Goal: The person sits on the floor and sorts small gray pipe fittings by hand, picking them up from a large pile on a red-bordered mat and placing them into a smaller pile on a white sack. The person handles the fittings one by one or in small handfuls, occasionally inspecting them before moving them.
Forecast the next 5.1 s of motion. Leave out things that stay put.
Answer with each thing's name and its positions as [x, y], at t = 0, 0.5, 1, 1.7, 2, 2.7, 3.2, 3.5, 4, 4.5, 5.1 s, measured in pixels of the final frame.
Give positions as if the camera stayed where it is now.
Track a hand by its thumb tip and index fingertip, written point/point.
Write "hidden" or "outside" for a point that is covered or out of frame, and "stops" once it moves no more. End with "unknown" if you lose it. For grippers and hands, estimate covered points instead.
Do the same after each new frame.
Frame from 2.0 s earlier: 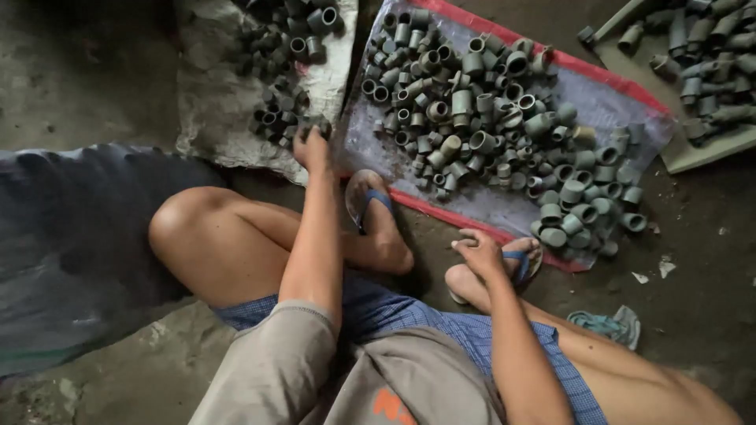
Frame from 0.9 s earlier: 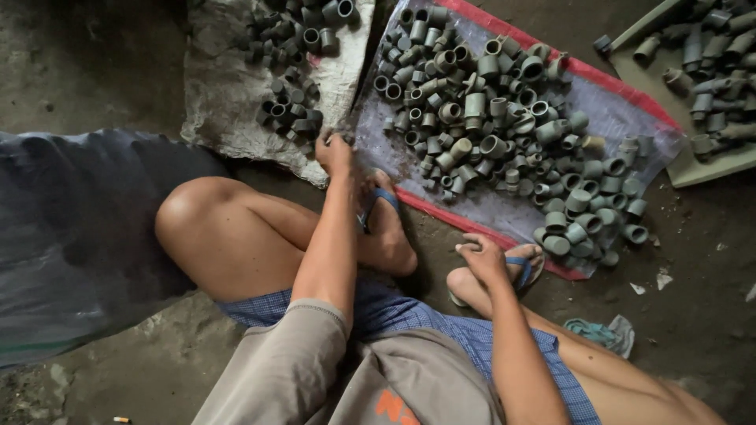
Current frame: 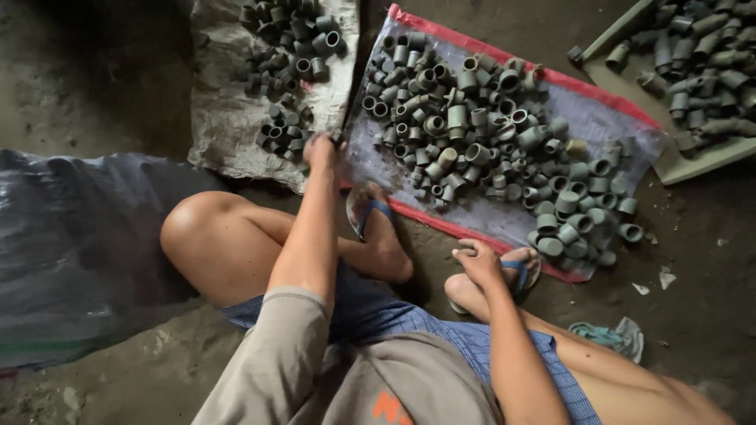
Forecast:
handful of small gray fittings: [331, 139] [317, 128] [330, 125] [330, 124] [334, 127] [416, 182] [457, 219] [470, 238] [381, 92] hidden hidden
left hand: [336, 128]/[327, 126] [332, 125]/[326, 126] [329, 131]/[327, 123] [329, 125]/[323, 120] [330, 123]/[324, 123] [436, 199]/[435, 175] [465, 217]/[463, 203] [441, 200]/[435, 195] [421, 194]/[420, 191] [433, 190]/[430, 189] [442, 190]/[442, 185]
right hand: [455, 253]/[459, 241] [455, 254]/[459, 242] [455, 255]/[459, 242] [454, 252]/[459, 240] [454, 252]/[457, 240] [439, 236]/[457, 210] [464, 225]/[458, 216] [467, 221]/[472, 221] [344, 101]/[368, 91] [572, 171]/[576, 140] [491, 261]/[496, 249]

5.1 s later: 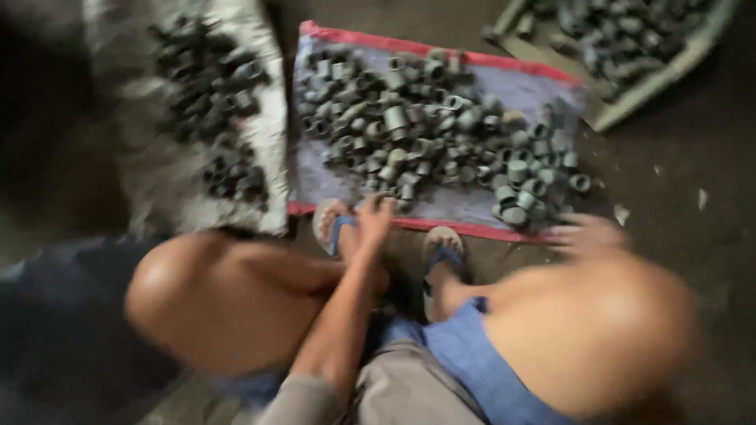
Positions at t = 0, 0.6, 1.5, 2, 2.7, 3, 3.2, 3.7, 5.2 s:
gray pipe cap: hidden [461, 129] [561, 214] [586, 188] [563, 198] stops
small gray pipe plug: hidden hidden hidden hidden hidden hidden hidden [495, 171] [393, 229]
left hand: [390, 199]/[389, 194] [372, 226]/[368, 219] [352, 246]/[349, 239] [334, 255]/[330, 248] [335, 256]/[332, 252] [336, 255]/[333, 250] [340, 252]/[336, 248] [340, 253]/[338, 248] [396, 210]/[396, 209]
right hand: [456, 253]/[458, 239] [472, 134]/[462, 110] [560, 217]/[578, 214] [585, 191]/[600, 184] [556, 201]/[574, 192] [568, 189]/[578, 181] [499, 190]/[508, 176] [502, 170]/[497, 159] [469, 176]/[461, 172]

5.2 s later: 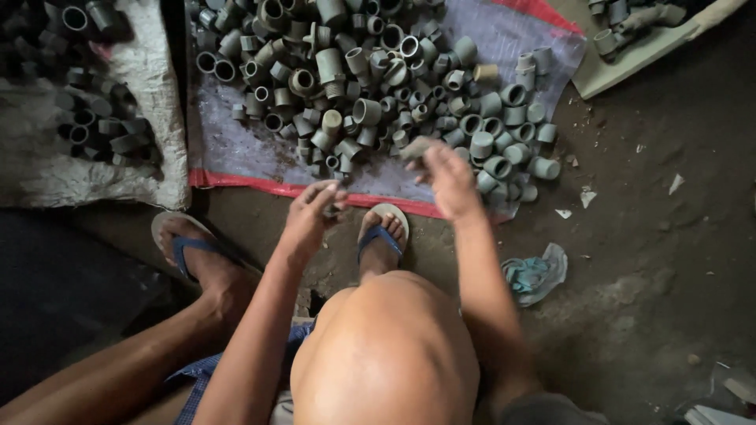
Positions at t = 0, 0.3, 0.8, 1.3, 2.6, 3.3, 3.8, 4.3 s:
small gray pipe plug: [332, 208] [334, 210] [325, 219] [324, 198] [185, 200] hidden hidden hidden
small olive-gray fitting: [416, 149] [353, 203] [334, 189] [324, 185] hidden hidden hidden hidden
left hand: [335, 186]/[337, 182] [354, 206]/[352, 204] [329, 192]/[337, 190] [318, 182]/[322, 179] [144, 201]/[165, 176] [90, 217]/[116, 209] [269, 171]/[263, 166] [334, 199]/[335, 190]
right hand: [430, 149]/[420, 142] [373, 190]/[373, 178] [437, 114]/[434, 103] [324, 194]/[333, 166] [359, 232]/[356, 222] [362, 229]/[361, 219] [411, 187]/[411, 179] [397, 94]/[402, 81]

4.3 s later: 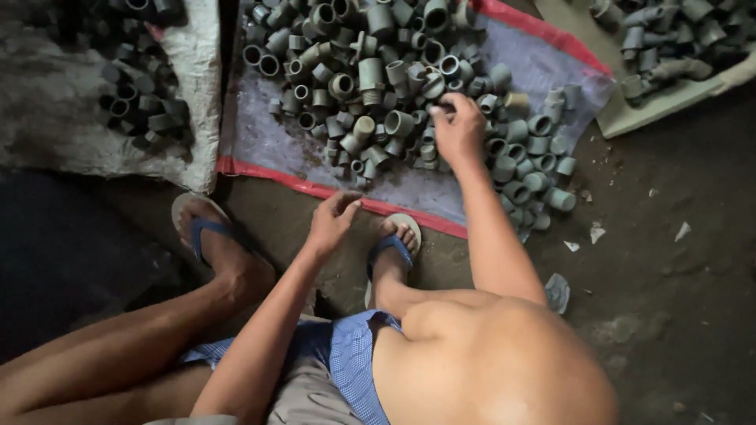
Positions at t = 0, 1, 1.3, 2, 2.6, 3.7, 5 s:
small gray pipe fitting: [446, 110] [384, 190] [369, 195] [394, 104] [384, 141] [368, 172] [109, 143]
left hand: [360, 202]/[361, 193] [374, 186]/[381, 181] [363, 182]/[374, 188] [387, 88]/[403, 88] [381, 124]/[391, 123] [360, 152]/[373, 150] [113, 133]/[103, 128]
right hand: [435, 109]/[442, 98] [395, 196]/[394, 172] [426, 123]/[432, 100] [470, 126]/[467, 112] [421, 158]/[430, 130] [390, 198]/[401, 156] [398, 231]/[397, 217]

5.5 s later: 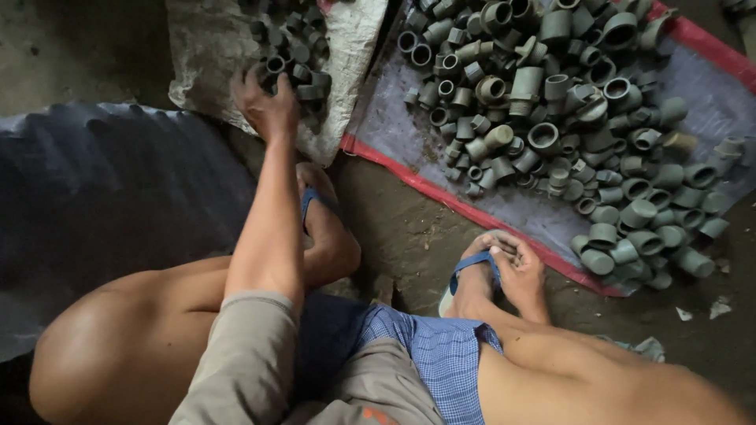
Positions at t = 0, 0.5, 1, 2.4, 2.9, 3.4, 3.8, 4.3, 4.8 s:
handful of olive-gray fittings: hidden hidden hidden [361, 146] [325, 100] hidden hidden hidden hidden
right hand: [495, 249]/[497, 235] [496, 249]/[498, 236] [517, 185]/[523, 169] [442, 215]/[453, 180] [464, 242]/[465, 236] [471, 240]/[468, 240] [470, 238]/[469, 234] [467, 237]/[465, 232] [556, 89]/[559, 84]

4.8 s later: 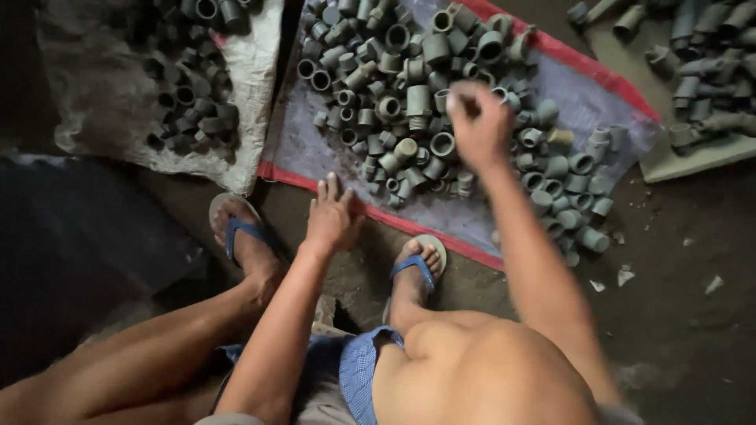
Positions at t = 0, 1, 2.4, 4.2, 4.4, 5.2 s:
olive-gray pipe elbow: hidden [367, 44] outside hidden hidden hidden
left hand: [363, 218]/[350, 192] [359, 217]/[357, 194] outside outside outside outside
right hand: [450, 102]/[451, 97] [360, 64]/[356, 34] [382, 257]/[386, 250] unknown

